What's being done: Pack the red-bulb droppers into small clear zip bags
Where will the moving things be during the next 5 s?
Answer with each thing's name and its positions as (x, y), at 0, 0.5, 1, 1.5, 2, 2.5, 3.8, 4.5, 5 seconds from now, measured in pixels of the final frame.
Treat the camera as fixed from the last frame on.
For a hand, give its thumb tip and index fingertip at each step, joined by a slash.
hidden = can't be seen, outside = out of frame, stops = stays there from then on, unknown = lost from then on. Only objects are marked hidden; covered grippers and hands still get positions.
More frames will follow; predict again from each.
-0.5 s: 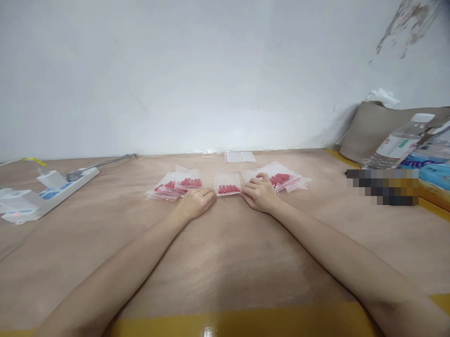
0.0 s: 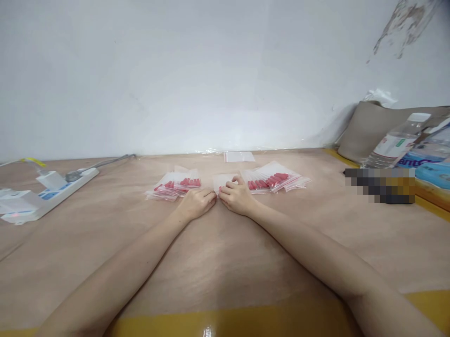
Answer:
clear zip bag of red droppers: (225, 183) (228, 187) (226, 185) (265, 176) (272, 173) stops
clear zip bag of red droppers: (188, 179) (188, 179) (188, 179) (190, 180) (222, 185) stops
left hand: (216, 196)/(215, 198) (213, 197)/(213, 199) (215, 198)/(215, 183) (200, 192)/(198, 184) (222, 199)/(223, 181) (217, 194)/(219, 196) (228, 195)/(230, 194) stops
right hand: (220, 193)/(222, 197) (242, 191)/(245, 196) (241, 191)/(236, 188) (274, 181)/(268, 178) (241, 192)/(243, 191) (239, 188)/(236, 190) (236, 191)/(238, 193) (234, 191)/(234, 195) (234, 193)/(234, 193)

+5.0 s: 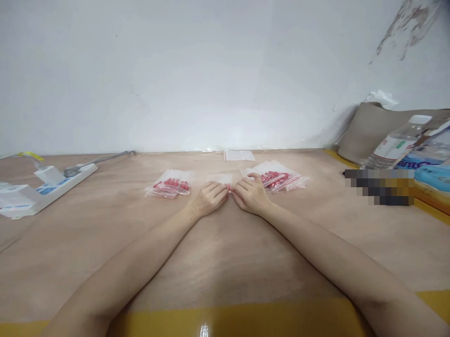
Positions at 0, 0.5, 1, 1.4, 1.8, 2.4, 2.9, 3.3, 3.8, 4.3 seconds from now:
clear zip bag of red droppers: (222, 183) (224, 182) (253, 179) (242, 179) (260, 173) (266, 175) (250, 173) stops
clear zip bag of red droppers: (178, 180) (178, 180) (178, 180) (182, 179) (178, 180) (216, 185) (221, 185) stops
left hand: (227, 193)/(230, 193) (226, 192)/(227, 193) (194, 185)/(195, 188) (193, 183)/(189, 179) (183, 181)/(178, 179) (218, 194)/(212, 183) (226, 200)/(223, 185) (220, 199)/(222, 187) (214, 196)/(216, 197) (210, 194)/(211, 196)
right hand: (234, 191)/(234, 192) (237, 189)/(235, 191) (264, 178)/(262, 181) (252, 180)/(252, 180) (269, 168)/(272, 160) (286, 169)/(286, 167) (251, 177)/(256, 178) (249, 182)/(248, 178) (230, 202)/(230, 196) (235, 195)/(234, 193)

